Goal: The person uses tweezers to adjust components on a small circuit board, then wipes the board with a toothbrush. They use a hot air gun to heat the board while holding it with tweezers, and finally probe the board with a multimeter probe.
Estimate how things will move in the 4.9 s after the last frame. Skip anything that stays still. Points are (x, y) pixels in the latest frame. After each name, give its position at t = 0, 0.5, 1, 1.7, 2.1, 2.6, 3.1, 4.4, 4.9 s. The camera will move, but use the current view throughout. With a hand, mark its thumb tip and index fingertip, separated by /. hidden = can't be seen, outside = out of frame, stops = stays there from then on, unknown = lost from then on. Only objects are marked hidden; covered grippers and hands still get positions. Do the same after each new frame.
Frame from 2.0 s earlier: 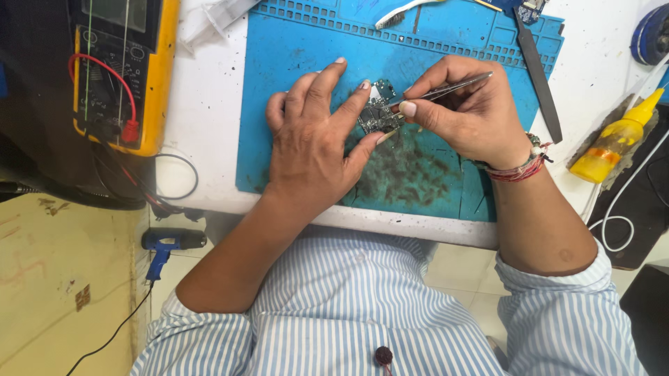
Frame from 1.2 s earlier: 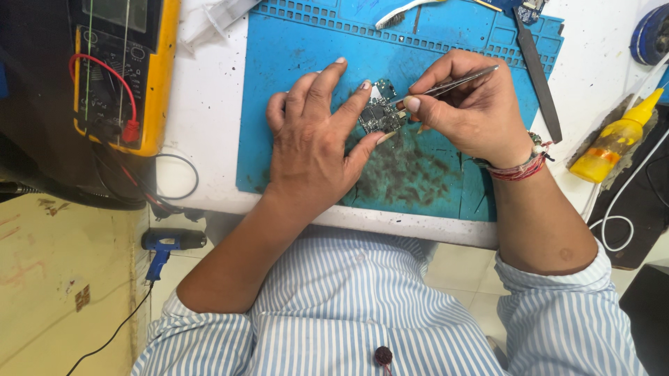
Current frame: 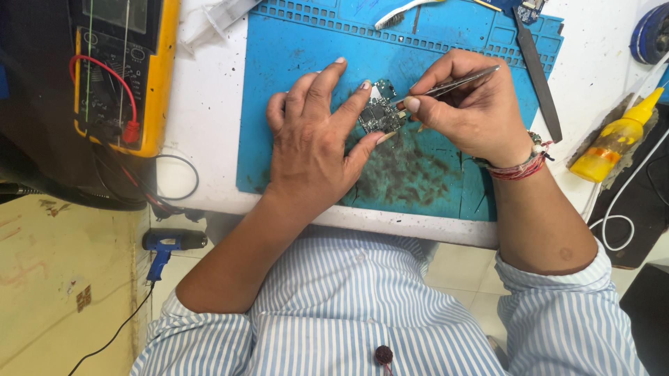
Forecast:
curved metal tweezers: (444, 88) (444, 88) (446, 87) (434, 99) (446, 81) (441, 84) (441, 84) (441, 87) (440, 90)
left hand: (382, 139)/(366, 90) (382, 140)/(366, 89) (382, 141)/(365, 89) (369, 135)/(361, 128) (356, 118)/(338, 127) (380, 142)/(361, 91) stops
right hand: (413, 103)/(420, 98) (412, 103)/(420, 99) (415, 102)/(422, 97) (414, 109)/(417, 98) (423, 85)/(424, 82) (412, 94)/(414, 91) (413, 95)/(415, 94) (413, 98)/(418, 98) (412, 102)/(417, 101)

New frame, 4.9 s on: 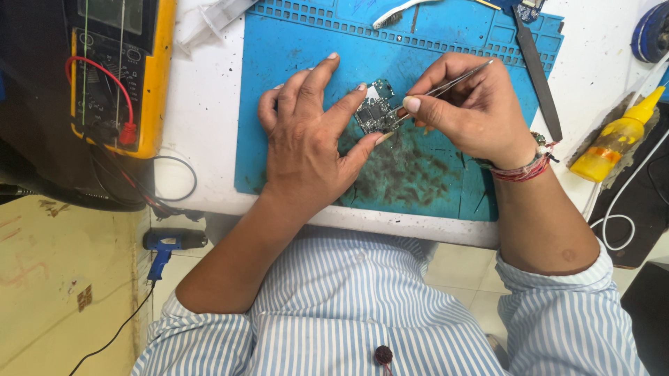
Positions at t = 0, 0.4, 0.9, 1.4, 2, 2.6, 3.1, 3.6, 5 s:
right hand: (411, 102)/(416, 101) (412, 101)/(418, 98) (419, 99)/(425, 97) (414, 105)/(419, 101) (415, 102)/(421, 99) (414, 102)/(421, 100) (417, 98)/(423, 98) (414, 102)/(421, 100) (417, 92)/(424, 90)

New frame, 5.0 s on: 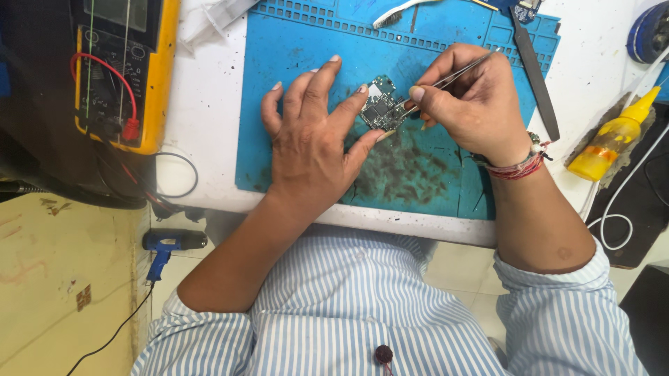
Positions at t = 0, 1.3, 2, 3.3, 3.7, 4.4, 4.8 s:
curved metal tweezers: (442, 82) (442, 85) (443, 87) (441, 91) (445, 84) (443, 86) (463, 65)
left hand: (381, 138)/(362, 94) (372, 145)/(365, 94) stops
right hand: (417, 91)/(424, 89) (414, 97)/(420, 95) (413, 100)/(420, 98) (413, 106)/(418, 101) (416, 98)/(422, 95) (415, 100)/(422, 97) (437, 63)/(435, 62)

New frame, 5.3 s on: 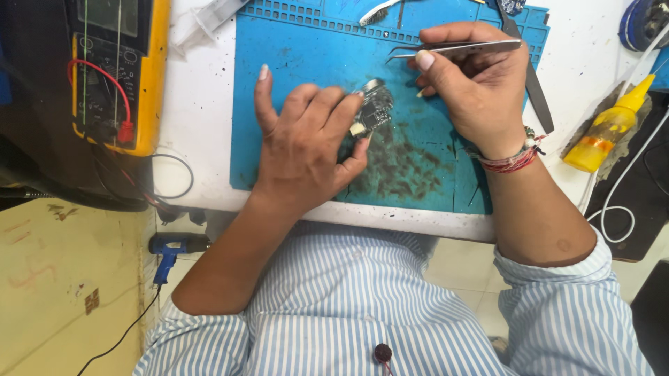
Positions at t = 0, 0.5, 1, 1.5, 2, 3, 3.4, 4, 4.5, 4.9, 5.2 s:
curved metal tweezers: (455, 49) (421, 102) (433, 73) (431, 113) (422, 139) (416, 140) (416, 140) (413, 139) (410, 139) (408, 140) (407, 145)
left hand: (365, 140)/(356, 94) (356, 124)/(348, 120) (365, 136)/(356, 104) (363, 138)/(352, 104) (365, 137)/(355, 91) (367, 137)/(356, 93) stops
right hand: (425, 57)/(427, 40) (404, 111)/(394, 102) (404, 74)/(410, 50) (398, 112)/(408, 88) (397, 131)/(401, 119) (390, 131)/(396, 119) (391, 132)/(396, 120) (387, 131)/(394, 118) (386, 132)/(389, 117) stops

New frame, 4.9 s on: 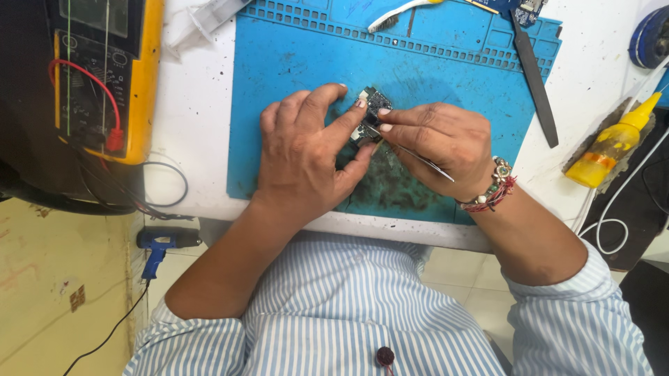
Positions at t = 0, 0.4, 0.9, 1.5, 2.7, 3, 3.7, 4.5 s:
curved metal tweezers: (412, 154) (410, 158) (416, 150) (426, 166) (447, 121) (436, 148) (424, 147) (412, 148)
left hand: (368, 149)/(359, 104) (370, 151)/(361, 107) (369, 149)/(359, 105) (365, 161)/(365, 142) (366, 151)/(363, 89) (375, 154)/(360, 93) (374, 155)/(359, 99) (373, 154)/(358, 101)
right hand: (389, 141)/(387, 128) (391, 144)/(388, 129) (392, 135)/(385, 120) (383, 172)/(378, 149) (410, 114)/(417, 90) (402, 136)/(406, 121) (395, 137)/(397, 125) (387, 138)/(389, 126)

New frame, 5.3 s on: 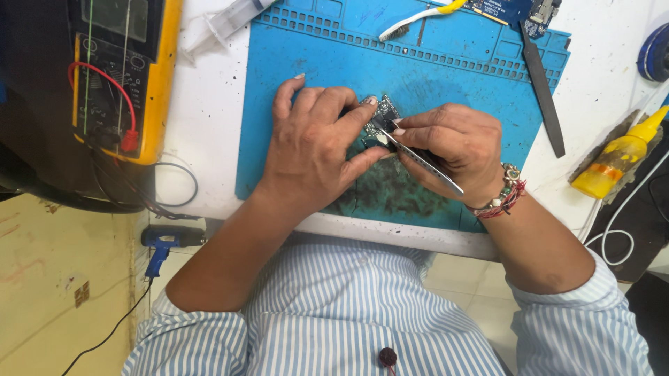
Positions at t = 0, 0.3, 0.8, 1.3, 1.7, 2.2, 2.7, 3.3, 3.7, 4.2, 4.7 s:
curved metal tweezers: (420, 159) (419, 162) (421, 165) (419, 169) (417, 169) (421, 167) (423, 165) (418, 169) (414, 172) (410, 174) (405, 171)
right hand: (399, 148)/(399, 135) (399, 151)/(400, 136) (399, 153)/(402, 140) (398, 155)/(400, 143) (397, 156)/(399, 143) (399, 155)/(402, 142) (399, 154)/(403, 141) (394, 158)/(394, 145) (393, 159)/(391, 145) (392, 161)/(387, 147) (387, 154)/(383, 139)

